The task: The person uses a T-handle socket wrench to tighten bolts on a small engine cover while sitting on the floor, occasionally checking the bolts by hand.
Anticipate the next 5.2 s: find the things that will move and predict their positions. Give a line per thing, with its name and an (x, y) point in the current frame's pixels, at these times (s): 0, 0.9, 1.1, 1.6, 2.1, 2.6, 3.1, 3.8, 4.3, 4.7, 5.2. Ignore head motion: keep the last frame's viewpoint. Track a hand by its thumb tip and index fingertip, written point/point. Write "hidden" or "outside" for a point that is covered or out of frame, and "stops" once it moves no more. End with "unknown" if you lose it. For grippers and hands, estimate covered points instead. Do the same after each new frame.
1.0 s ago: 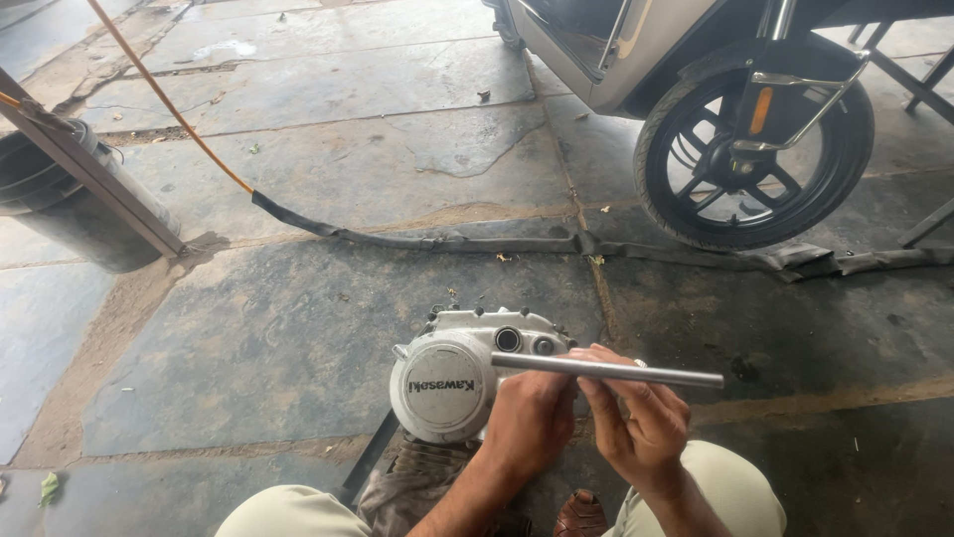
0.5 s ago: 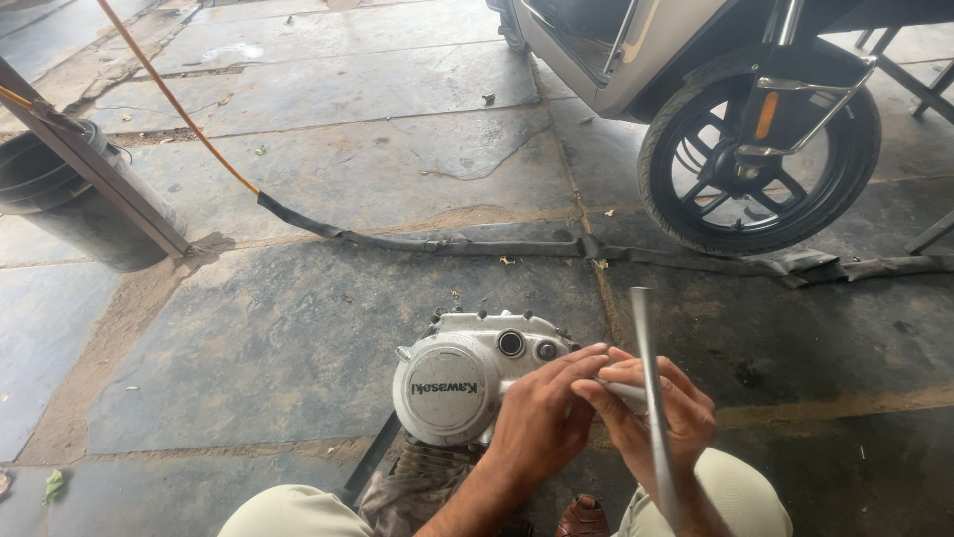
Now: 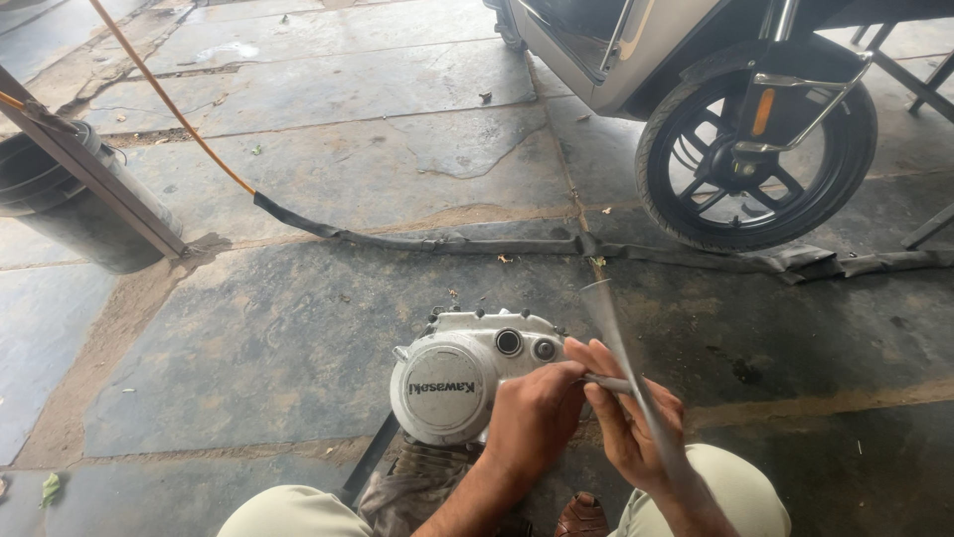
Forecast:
metal T-handle socket wrench: (623, 386) (624, 391) (630, 400) (624, 381) (624, 364) (602, 380) (611, 402) (620, 388) (605, 374) (628, 378) (671, 392)
left hand: (587, 382)/(584, 372) (581, 382)/(583, 372) (588, 385)/(580, 367) (583, 382)/(580, 371) (588, 386)/(590, 350) (585, 383)/(577, 355) (585, 383)/(580, 363) (589, 382)/(582, 356) (585, 384)/(584, 358) (586, 380)/(579, 361) (581, 380)/(572, 344)
right hand: (589, 388)/(589, 355) (576, 398)/(579, 371) (572, 393)/(589, 371) (588, 384)/(584, 356) (585, 380)/(593, 361) (577, 390)/(583, 368) (567, 399)/(581, 375) (584, 388)/(593, 370) (582, 385)/(594, 368) (590, 385)/(594, 362) (608, 380)/(609, 357)

